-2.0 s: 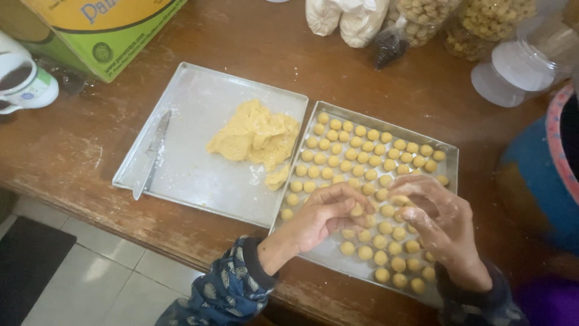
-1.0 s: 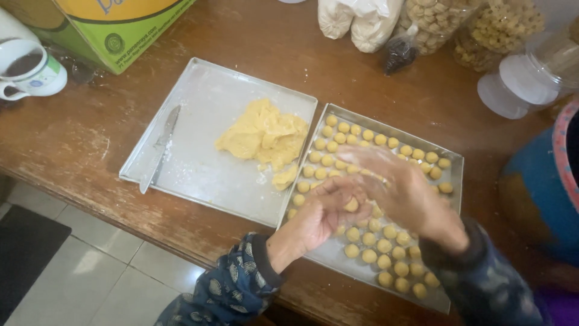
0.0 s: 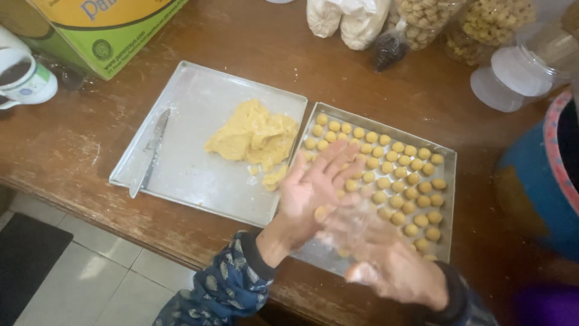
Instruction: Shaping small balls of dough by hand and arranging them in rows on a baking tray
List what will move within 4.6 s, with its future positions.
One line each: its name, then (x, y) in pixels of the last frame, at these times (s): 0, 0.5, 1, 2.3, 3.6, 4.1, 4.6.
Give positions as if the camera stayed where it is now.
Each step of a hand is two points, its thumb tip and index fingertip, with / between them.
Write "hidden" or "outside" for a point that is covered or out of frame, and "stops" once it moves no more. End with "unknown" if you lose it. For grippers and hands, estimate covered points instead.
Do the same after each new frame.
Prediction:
small yellow dough ball: (321, 214) (325, 211) (327, 215) (357, 217) (339, 221) (357, 222) (329, 244)
yellow dough scrap: (272, 180) (272, 180) (272, 180) (272, 180) (272, 180) (272, 180) (281, 172)
left hand: (300, 149)/(345, 140) (299, 153)/(349, 149) (313, 157)/(362, 161) (351, 203)/(366, 210) (320, 173)/(367, 180) (346, 202)/(375, 233) (280, 190)/(281, 177)
right hand: (350, 273)/(320, 230) (344, 262)/(331, 211) (345, 260)/(332, 214) (354, 222)/(360, 201) (348, 240)/(340, 207) (351, 231)/(356, 207) (336, 246)/(323, 239)

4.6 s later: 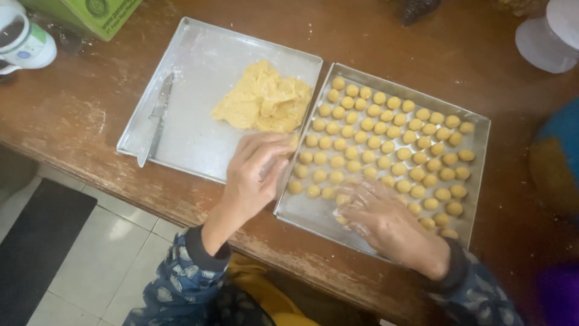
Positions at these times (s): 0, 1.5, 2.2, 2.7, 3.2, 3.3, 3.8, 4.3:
small yellow dough ball: hidden hidden hidden (347, 194) (354, 191) (359, 194) (382, 180) (379, 176)
left hand: (289, 161)/(291, 147) (285, 162)/(290, 146) (283, 152)/(284, 145) (342, 195)/(349, 189) (363, 199)/(364, 191) (364, 204)/(364, 194) (283, 155)/(287, 143) (273, 162)/(277, 154)
right hand: (348, 220)/(335, 213) (344, 227)/(333, 214) (354, 217)/(339, 209) (357, 218)/(360, 183) (364, 220)/(368, 188) (366, 214)/(366, 195) (377, 193)/(379, 169) (384, 190)/(387, 172)

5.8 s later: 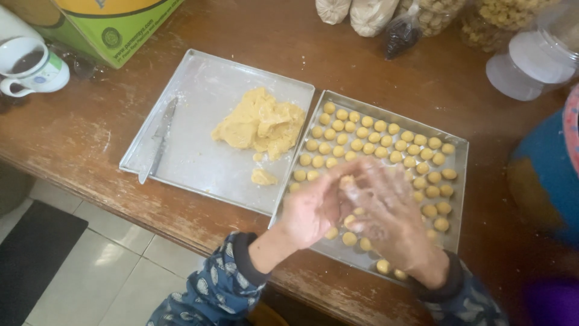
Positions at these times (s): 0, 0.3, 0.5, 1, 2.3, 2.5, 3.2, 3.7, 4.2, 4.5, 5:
small yellow dough ball: (347, 183) (334, 196) (325, 204) hidden (345, 185) (346, 184) (352, 180) (378, 182) (384, 182) (379, 184) (380, 186)
left hand: (335, 179)/(367, 165) (334, 172)/(390, 177) (307, 144)/(359, 136) (320, 151)/(382, 164) (330, 125)/(379, 130) (336, 129)/(386, 138) (340, 135)/(385, 139) (379, 168)/(392, 179) (379, 178)/(389, 188) (360, 156)/(401, 161) (327, 137)/(375, 135)
right hand: (360, 200)/(351, 216) (330, 260)/(321, 204) (332, 285)/(313, 227) (340, 229)/(337, 193) (362, 218)/(351, 183) (341, 223)/(335, 173) (353, 195)/(354, 164) (370, 184)/(382, 163) (373, 199)/(386, 160) (370, 194)/(381, 176) (365, 247)/(337, 208)

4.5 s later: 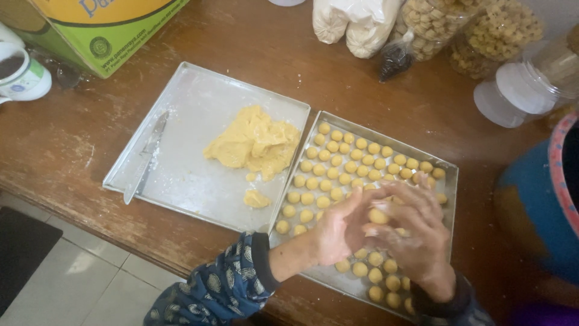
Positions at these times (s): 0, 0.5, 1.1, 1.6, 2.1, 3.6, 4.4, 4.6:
small yellow dough ball: (378, 216) (379, 217) (380, 219) (365, 228) (291, 247) (277, 250) stops
small yellow dough piece: (256, 199) (256, 199) (256, 199) (256, 199) (256, 199) hidden (358, 204) (364, 207)
left hand: (359, 186)/(399, 192) (325, 163)/(373, 164) (381, 206)/(389, 234) (322, 158)/(341, 154) (313, 155)/(327, 152) (334, 186)/(341, 161) (357, 205)/(359, 188) (353, 208)/(356, 203)
right hand: (369, 224)/(380, 208) (366, 286)/(336, 243) (370, 221)/(381, 205) (359, 241)/(359, 217) (296, 249)/(288, 243) (336, 203)/(336, 184) (352, 218)/(354, 199) (359, 219)/(361, 198)

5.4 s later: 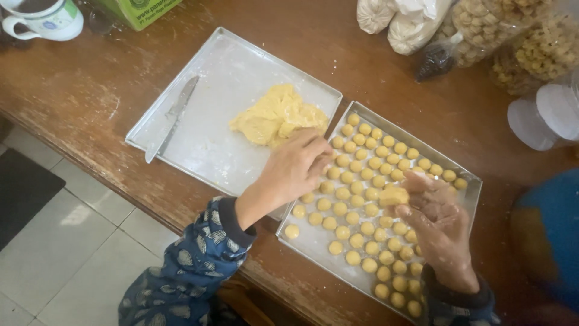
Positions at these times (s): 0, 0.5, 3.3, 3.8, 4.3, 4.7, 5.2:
small yellow dough piece: (393, 197) (395, 196) (378, 201) (371, 196) (384, 195) hidden hidden
left hand: (326, 160)/(325, 157) (384, 206)/(386, 192) (381, 192)/(394, 187) (375, 185)/(377, 188) (386, 186)/(402, 188) (355, 143)/(406, 146) (357, 148)/(406, 160)
right hand: (398, 209)/(409, 176) (403, 207)/(415, 188) unknown

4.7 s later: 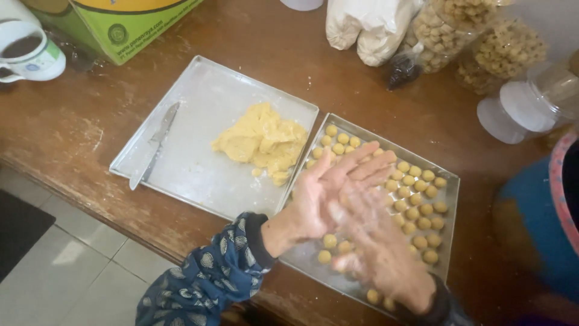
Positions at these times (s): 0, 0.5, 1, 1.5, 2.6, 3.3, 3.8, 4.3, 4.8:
small yellow dough piece: hidden hidden hidden (324, 213) hidden (350, 216) (373, 218) (362, 221) (352, 224)
left hand: (334, 150)/(381, 149) (336, 155)/(383, 162) (338, 156)/(392, 172) (335, 154)/(382, 164) (334, 155)/(386, 169) (343, 167)/(390, 176) (367, 191)/(398, 219) (333, 159)/(382, 169) (346, 173)/(384, 198)
right hand: (332, 259)/(336, 203) (327, 283)/(324, 215) (342, 257)/(341, 207) (333, 282)/(322, 228) (333, 259)/(336, 210) (351, 224)/(353, 201) (359, 228)/(376, 198) (336, 276)/(329, 226) (353, 236)/(352, 214)

